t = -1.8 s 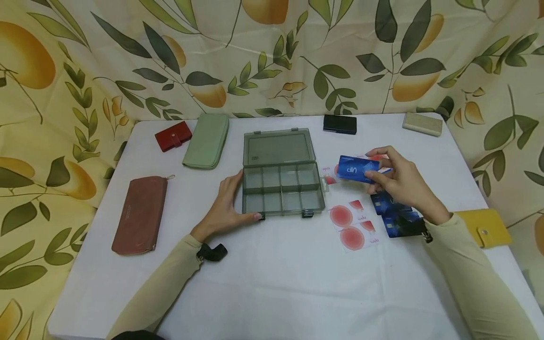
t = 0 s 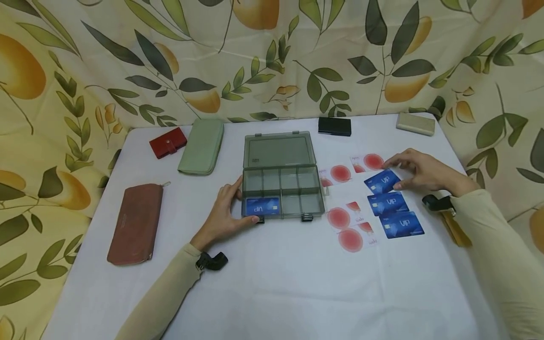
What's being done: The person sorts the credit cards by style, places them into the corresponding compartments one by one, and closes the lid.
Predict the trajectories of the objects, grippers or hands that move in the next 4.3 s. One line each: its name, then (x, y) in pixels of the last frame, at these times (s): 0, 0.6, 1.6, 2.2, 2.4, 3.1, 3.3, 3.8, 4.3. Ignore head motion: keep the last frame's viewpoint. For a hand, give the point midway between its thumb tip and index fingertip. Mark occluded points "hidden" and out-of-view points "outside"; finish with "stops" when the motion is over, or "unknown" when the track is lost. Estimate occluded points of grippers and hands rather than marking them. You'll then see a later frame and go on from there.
blue VIP card: (382, 181) (397, 163) (268, 198) (262, 206) (262, 206) (262, 206) (262, 206) (262, 206) hidden
blue VIP card: (388, 203) (388, 203) (388, 203) (388, 203) (388, 203) (383, 181) (360, 166) (286, 186) (265, 199)
right hand: (398, 179) (407, 164) (285, 200) (355, 185) (389, 196) (398, 176) (377, 164) (304, 188) (282, 200)

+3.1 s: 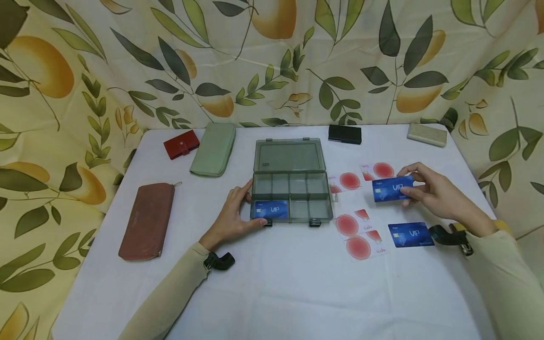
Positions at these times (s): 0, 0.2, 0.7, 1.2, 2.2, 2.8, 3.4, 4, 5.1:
blue VIP card: (394, 189) (370, 174) (295, 191) (274, 202) (271, 209) (271, 209) (271, 209) (271, 209) hidden
blue VIP card: (411, 234) (411, 234) (411, 234) (411, 234) (411, 234) (410, 233) (407, 203) (335, 181) (271, 209)
right hand: (409, 185) (388, 172) (314, 193) (291, 204) (402, 211) (414, 231) (416, 198) (350, 184) (285, 208)

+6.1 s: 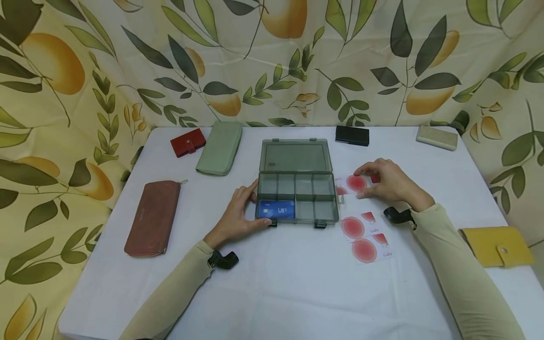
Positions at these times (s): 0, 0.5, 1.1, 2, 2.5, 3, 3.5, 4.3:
white card with red circle: (351, 185) (353, 183) (361, 162) (313, 210) stops
white card with red circle: (377, 177) (377, 177) (377, 177) (377, 177) (377, 177) (385, 173) (391, 180) (360, 172)
right hand: (364, 185) (368, 181) (378, 162) (339, 203) (391, 172) (398, 173) (402, 179) (377, 175)

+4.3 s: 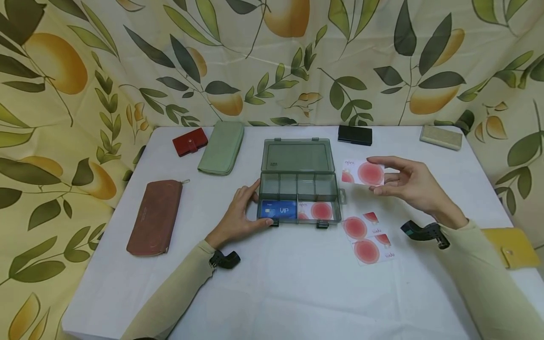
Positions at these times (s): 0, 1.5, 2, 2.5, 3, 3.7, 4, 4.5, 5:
white card with red circle: (363, 173) (313, 210) (313, 210) (313, 210) (313, 210) (313, 210) hidden hidden hidden
white card with red circle: (361, 226) (361, 226) (361, 226) (367, 209) (359, 185) (323, 203) (317, 210) stops
right hand: (380, 175) (375, 212) (378, 223) (387, 203) (380, 188) (342, 206) (342, 205) (376, 231) (388, 248)

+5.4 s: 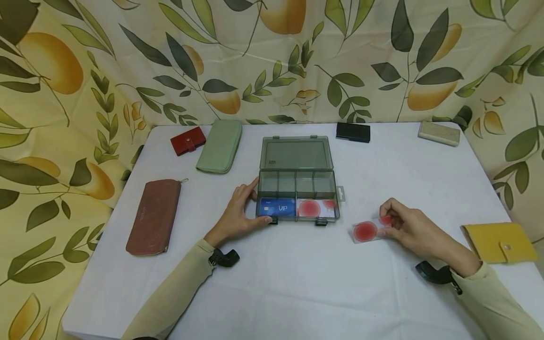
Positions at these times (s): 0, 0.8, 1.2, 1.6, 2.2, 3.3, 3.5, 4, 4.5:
translucent green compartment box with lid: (297, 181) (297, 182) (298, 182) (298, 181) (297, 180) (297, 195) stops
white card with red circle: (372, 230) (335, 197) (319, 205) stops
right hand: (388, 227) (356, 200) (338, 207) (345, 184) (349, 175) (337, 205) (329, 205) stops

